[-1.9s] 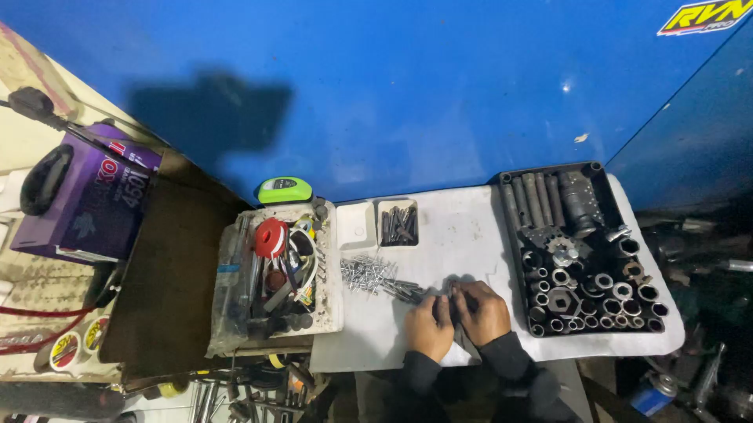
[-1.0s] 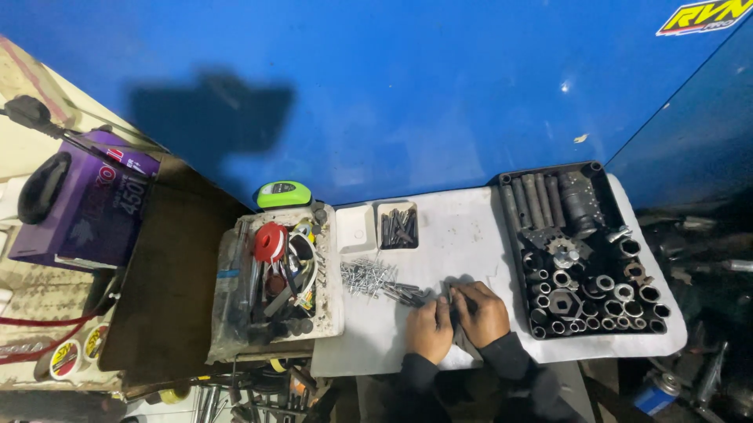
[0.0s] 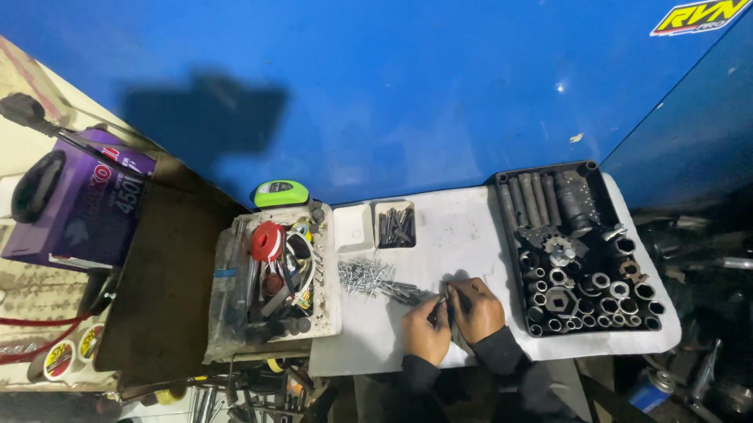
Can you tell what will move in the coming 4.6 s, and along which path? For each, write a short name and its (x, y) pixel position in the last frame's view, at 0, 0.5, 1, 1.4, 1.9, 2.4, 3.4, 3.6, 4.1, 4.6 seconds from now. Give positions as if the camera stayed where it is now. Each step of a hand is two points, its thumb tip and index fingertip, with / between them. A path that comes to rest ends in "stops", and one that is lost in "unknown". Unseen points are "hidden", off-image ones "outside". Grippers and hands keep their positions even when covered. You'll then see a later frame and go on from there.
left hand: (444, 308)/(445, 298) (443, 313)/(442, 304) (443, 314)/(442, 304) (443, 312)/(442, 305) (443, 314)/(441, 306) (438, 304)/(439, 311) (433, 300)/(436, 309) stops
right hand: (453, 294)/(452, 285) (449, 302)/(446, 294) (456, 287)/(457, 282) (446, 301)/(445, 294) (458, 281)/(461, 275) (448, 292)/(451, 288) (454, 283)/(459, 277) (454, 280)/(458, 280) (450, 287)/(455, 283) (440, 302)/(439, 298)

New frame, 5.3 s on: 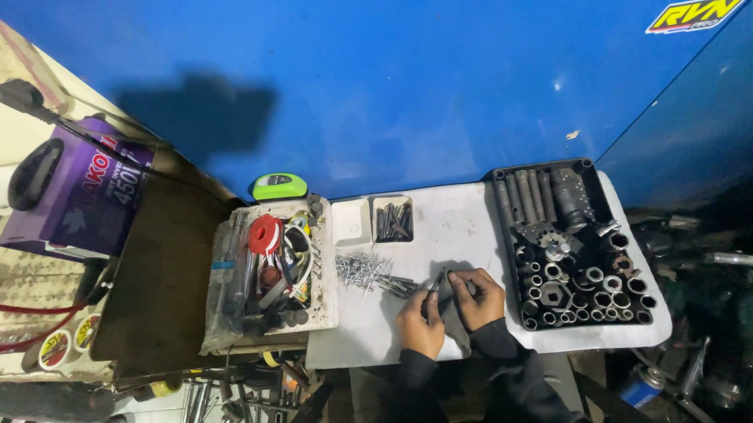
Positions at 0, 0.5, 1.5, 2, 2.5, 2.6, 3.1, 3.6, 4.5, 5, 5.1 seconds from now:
left hand: (434, 299)/(431, 292) (436, 303)/(436, 290) (438, 305)/(437, 294) (432, 299)/(427, 292) (436, 299)/(432, 289) (435, 297)/(430, 289) (439, 307)/(438, 289) (438, 309)/(430, 277) (434, 313)/(429, 278) (439, 310)/(437, 293) (437, 308)/(434, 296)
right hand: (453, 279)/(454, 278) (451, 278)/(453, 275) (445, 295)/(443, 288) (450, 290)/(449, 285) (450, 295)/(448, 286) (456, 286)/(456, 283) (451, 290)/(448, 278) (452, 291)/(449, 282) (448, 299)/(447, 287) (455, 287)/(456, 281) (455, 288)/(455, 278)

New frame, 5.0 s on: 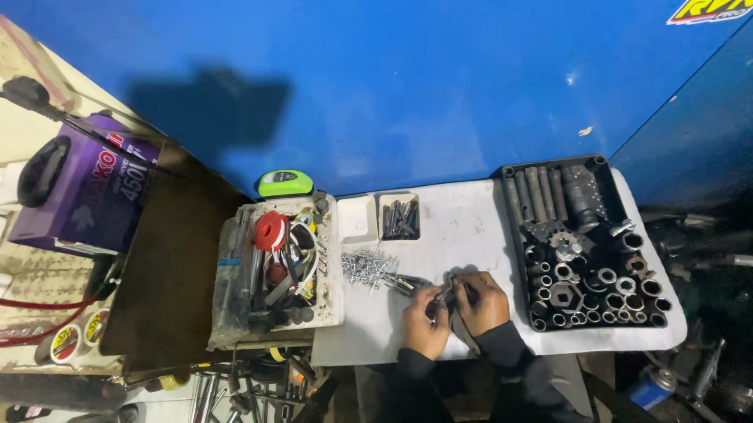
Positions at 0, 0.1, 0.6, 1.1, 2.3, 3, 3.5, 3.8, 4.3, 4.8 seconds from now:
left hand: (442, 308)/(440, 291) (439, 306)/(437, 293) (432, 302)/(431, 291) (432, 298)/(432, 289) (434, 304)/(437, 293) (434, 295)/(436, 309) (434, 303)/(436, 297) (438, 299)/(435, 291) (435, 299)/(436, 297) (434, 295)/(435, 303)
right hand: (458, 285)/(458, 279) (457, 286)/(458, 276) (453, 289)/(457, 283) (455, 291)/(454, 282) (453, 294)/(451, 285) (446, 307)/(444, 294) stops

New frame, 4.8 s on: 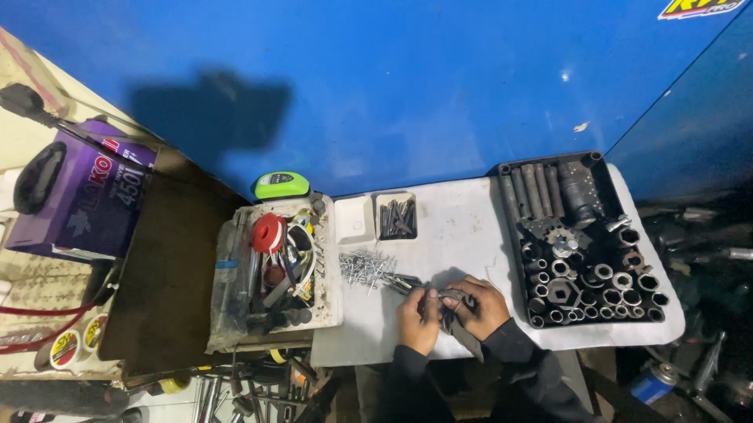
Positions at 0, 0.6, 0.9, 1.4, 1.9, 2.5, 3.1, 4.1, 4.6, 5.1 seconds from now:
left hand: (435, 294)/(436, 301) (436, 294)/(436, 299) (435, 300)/(436, 296) (436, 294)/(437, 301) (437, 302)/(438, 294) (436, 298)/(436, 297) (436, 300)/(435, 293) (420, 291)/(424, 285) stops

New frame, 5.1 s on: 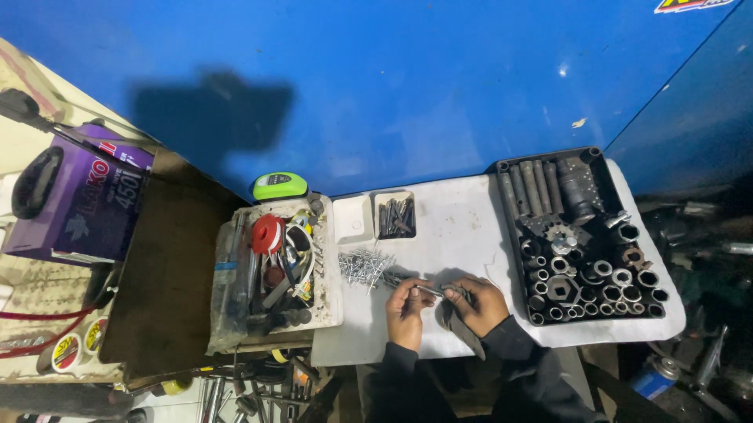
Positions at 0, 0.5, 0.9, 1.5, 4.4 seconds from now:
left hand: (418, 289)/(427, 284) (446, 304)/(441, 285) (446, 304)/(445, 291) (444, 295)/(439, 282) (241, 420)/outside
right hand: (449, 295)/(449, 290) (456, 292)/(454, 283) (447, 297)/(445, 286) (451, 291)/(454, 287) (447, 281)/(453, 275)

